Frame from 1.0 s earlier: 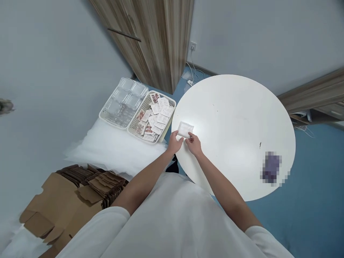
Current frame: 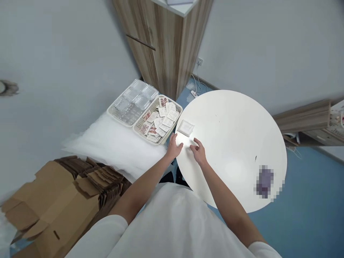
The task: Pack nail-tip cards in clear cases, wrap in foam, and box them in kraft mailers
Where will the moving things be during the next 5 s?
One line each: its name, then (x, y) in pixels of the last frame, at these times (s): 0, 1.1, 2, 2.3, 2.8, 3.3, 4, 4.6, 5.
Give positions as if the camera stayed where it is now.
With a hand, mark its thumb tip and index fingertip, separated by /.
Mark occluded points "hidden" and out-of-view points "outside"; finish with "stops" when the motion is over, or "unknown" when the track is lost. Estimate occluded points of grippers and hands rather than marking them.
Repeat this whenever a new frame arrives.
brown kraft mailer box: (46, 204) (80, 187) (75, 189) (77, 187) (72, 185) (72, 188) (145, 167) (213, 165) (214, 163)
left hand: (181, 144)/(177, 135) (65, 251)/(50, 234) (61, 249)/(72, 238) (54, 252)/(64, 243) outside/(58, 247) outside (86, 224)/(91, 211) (195, 177)/(197, 171) (202, 167)/(202, 157)
right hand: (191, 146)/(194, 139) (80, 202)/(77, 199) (62, 212)/(68, 199) (70, 255)/(85, 239) (43, 234)/(65, 194) (34, 236)/(29, 208) (167, 211)/(174, 185) (247, 199)/(241, 193) (239, 192)/(237, 183)

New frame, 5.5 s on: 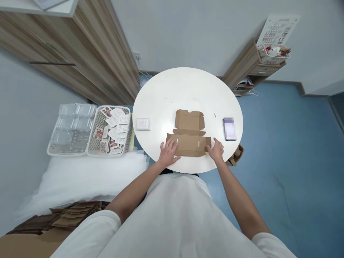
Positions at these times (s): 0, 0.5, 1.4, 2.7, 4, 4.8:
left hand: (179, 157)/(178, 145) (181, 156)/(184, 149) (183, 155)/(183, 136) (176, 150)/(174, 147) (182, 161)/(176, 140) (185, 160)/(178, 138)
right hand: (208, 146)/(214, 139) (203, 126)/(201, 127) (196, 156)/(195, 136) (190, 160)/(190, 139) (192, 160)/(189, 139) (205, 144)/(203, 141)

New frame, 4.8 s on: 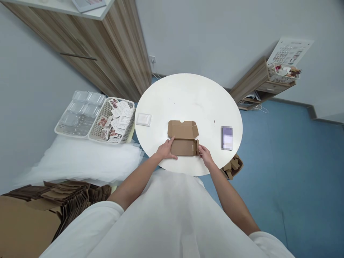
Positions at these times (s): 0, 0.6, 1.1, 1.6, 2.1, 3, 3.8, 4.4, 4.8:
white foam-wrapped case: (144, 120) (144, 120) (144, 120) (144, 120) (144, 120) (143, 119) (170, 133) (191, 141) (189, 142)
brown kraft mailer box: (183, 141) (184, 142) (185, 142) (188, 139) (191, 134) stops
right hand: (200, 147)/(198, 145) (194, 150)/(195, 149) (194, 150)/(196, 150) (195, 154)/(198, 148) (197, 154)/(202, 145) (148, 127)/(153, 122) (174, 139)/(176, 135) (194, 148)/(193, 144) (193, 148)/(191, 145)

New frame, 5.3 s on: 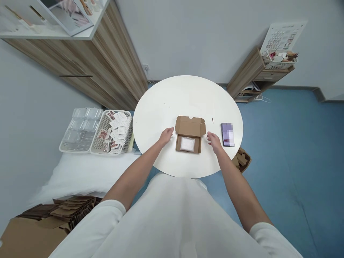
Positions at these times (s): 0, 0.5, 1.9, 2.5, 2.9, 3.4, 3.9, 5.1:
brown kraft mailer box: (190, 135) (191, 133) (188, 146) (186, 146) (187, 146) (186, 148) stops
left hand: (173, 129)/(173, 130) (169, 123)/(178, 127) (176, 161)/(177, 144) (174, 145)/(173, 140) (174, 146)/(175, 137) (174, 148)/(175, 139) (173, 143)/(175, 141) (173, 148)/(174, 143)
right hand: (208, 134)/(207, 134) (213, 129)/(201, 130) (196, 161)/(200, 148) (198, 143)/(201, 152) (198, 144)/(201, 152) (198, 145)/(197, 151) (198, 147)/(196, 144) (197, 150)/(196, 146)

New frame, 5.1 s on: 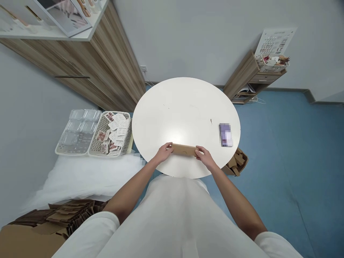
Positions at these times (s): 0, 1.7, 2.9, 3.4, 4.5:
brown kraft mailer box: (184, 150) (184, 151) (239, 155) (239, 155) hidden
left hand: (173, 149)/(174, 144) (184, 158)/(178, 148) (249, 178)/(241, 170) (187, 172)/(184, 165) (132, 165)/(131, 160)
right hand: (196, 150)/(196, 147) (197, 158)/(201, 150) (259, 185)/(258, 183) (217, 163)/(215, 158) (137, 153)/(138, 152)

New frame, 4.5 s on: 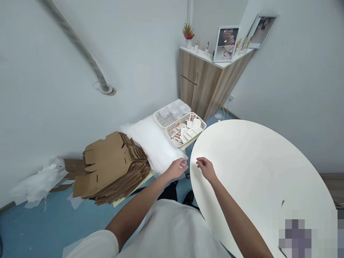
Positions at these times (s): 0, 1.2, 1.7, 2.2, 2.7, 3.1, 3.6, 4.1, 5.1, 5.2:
white nail-tip card: hidden (184, 136) (190, 140) (218, 172) (230, 198) (234, 187) (235, 189) (231, 186) (225, 186) (223, 185)
left hand: (188, 166)/(188, 161) (181, 137)/(182, 134) (186, 138)/(189, 135) (213, 170)/(213, 165) (228, 191)/(227, 189) (226, 187)/(222, 185) (229, 191)/(224, 189) (228, 183)/(225, 184) (220, 191)/(223, 178) (217, 190)/(221, 175)
right hand: (198, 162)/(197, 160) (185, 140)/(186, 138) (193, 148)/(194, 142) (222, 182)/(226, 175) (240, 199)/(236, 189) (244, 197)/(242, 191) (243, 195)/(236, 182) (226, 191)/(240, 183) (227, 199)/(236, 186) (224, 196)/(232, 183)

